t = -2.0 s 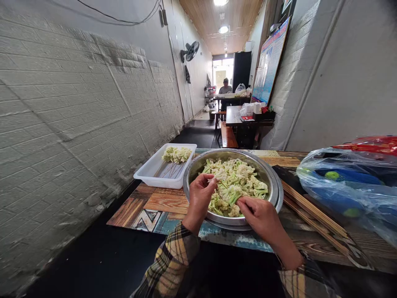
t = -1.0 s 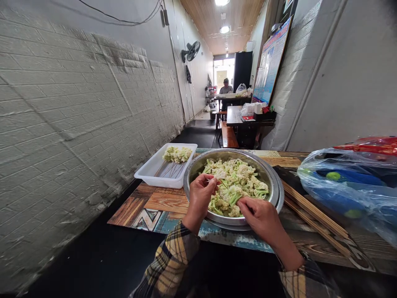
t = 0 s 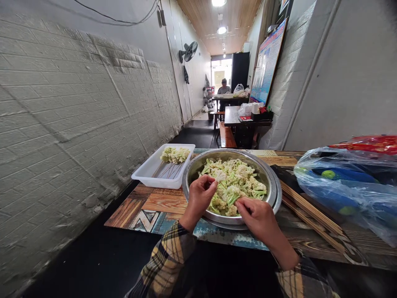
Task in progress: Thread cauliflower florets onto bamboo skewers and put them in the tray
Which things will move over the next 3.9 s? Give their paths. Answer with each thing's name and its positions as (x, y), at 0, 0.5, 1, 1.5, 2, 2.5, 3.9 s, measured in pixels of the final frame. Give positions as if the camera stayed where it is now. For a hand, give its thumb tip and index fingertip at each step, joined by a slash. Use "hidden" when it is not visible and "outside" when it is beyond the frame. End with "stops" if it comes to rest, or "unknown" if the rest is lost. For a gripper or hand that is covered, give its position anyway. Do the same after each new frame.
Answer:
bamboo skewer loaded with cauliflower: (230, 197) (231, 195) (231, 192) (233, 191) (230, 192) (233, 189) (243, 183)
left hand: (217, 182)/(217, 185) (220, 184)/(219, 187) (221, 183)/(221, 185) (230, 176)/(232, 185) (226, 176)/(229, 185) (227, 176)/(230, 178) (224, 174)/(223, 168)
right hand: (238, 203)/(242, 217) (239, 202)/(242, 216) (238, 199)/(240, 212) (238, 198)/(235, 205) (238, 200)/(233, 204) (240, 198)/(236, 204) (250, 194)/(244, 197)

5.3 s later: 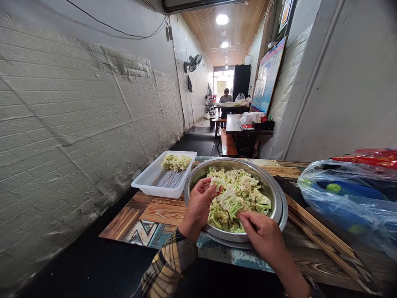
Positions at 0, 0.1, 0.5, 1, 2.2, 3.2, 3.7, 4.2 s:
left hand: (217, 186)/(214, 181) (217, 186)/(214, 181) (221, 189)/(218, 183) (222, 191)/(219, 178) (225, 193)/(224, 192) (224, 192)/(221, 187) (226, 194)/(223, 189) (225, 195)/(223, 188)
right hand: (242, 217)/(236, 222) (242, 217)/(236, 222) (243, 217)/(236, 222) (243, 217)/(238, 223) (244, 218)/(241, 225) (246, 217)/(242, 225) (248, 216)/(247, 230) (246, 215)/(244, 226)

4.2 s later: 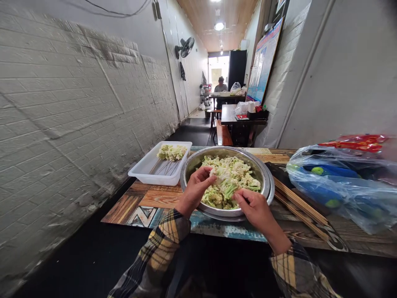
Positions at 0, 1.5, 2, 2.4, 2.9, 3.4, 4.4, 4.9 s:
bamboo skewer loaded with cauliflower: (228, 185) (237, 163) (210, 158) (178, 151) (154, 162) (149, 175) stops
left hand: (217, 177)/(215, 172) (230, 187)/(230, 188) (177, 194)/(180, 191) (162, 181)/(161, 171) (171, 187)/(171, 181) stops
right hand: (236, 194)/(235, 204) (237, 175)/(233, 176) (218, 165)/(219, 167) (188, 150)/(189, 153) (163, 156)/(162, 158) (154, 166)/(155, 169) stops

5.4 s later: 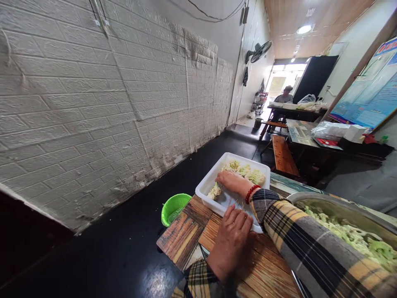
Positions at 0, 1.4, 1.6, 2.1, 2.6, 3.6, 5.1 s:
left hand: (252, 231)/(253, 225) (247, 229)/(251, 221) (246, 228)/(251, 220) (250, 219)/(245, 213) (342, 267)/(314, 232) unknown
right hand: (222, 183)/(219, 184) (210, 189)/(210, 189) (225, 182)/(222, 179) outside outside unknown

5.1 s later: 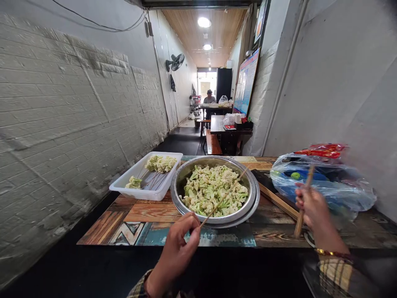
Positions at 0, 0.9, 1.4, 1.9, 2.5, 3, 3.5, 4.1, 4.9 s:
bundle of bamboo skewers: (304, 201) (282, 201) stops
single bamboo skewer: (222, 199) (239, 184) (246, 192) (263, 186) (253, 177) (235, 179) (242, 179) (243, 181) (223, 204)
left hand: (200, 227)/(196, 242) (219, 209)/(215, 221) (223, 216)/(219, 230) (212, 199)/(210, 209) (217, 199)/(213, 208) (220, 190)/(220, 188) (226, 200)/(226, 200) (207, 181)/(205, 181) (203, 181)/(203, 176)
right hand: (294, 188)/(287, 185) (248, 194)/(240, 190) (242, 196)/(236, 196) (278, 193)/(272, 189) (266, 190)/(260, 183) (236, 182)/(230, 179) (242, 179)/(235, 179) (243, 180)/(236, 177) (217, 196)/(211, 187)

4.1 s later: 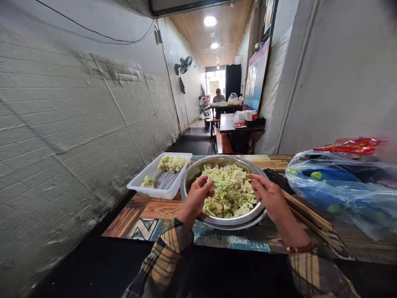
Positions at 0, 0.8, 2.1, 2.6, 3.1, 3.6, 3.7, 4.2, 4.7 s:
single bamboo skewer: (253, 180) (231, 203) (226, 202) stops
left hand: (215, 180)/(213, 180) (211, 180)/(211, 174) (210, 180)/(209, 173) (212, 183)/(209, 173) (210, 182)/(211, 178) (214, 183)/(213, 183) (212, 182)/(211, 181) (214, 184)/(214, 190) (217, 187)/(215, 193)
right hand: (253, 180)/(246, 176) (226, 195)/(219, 186) (221, 197)/(214, 186) (222, 196)/(214, 186) (224, 196)/(216, 188) (223, 196)/(217, 192) (222, 196)/(216, 197) (222, 196)/(218, 200) (224, 195)/(220, 200)

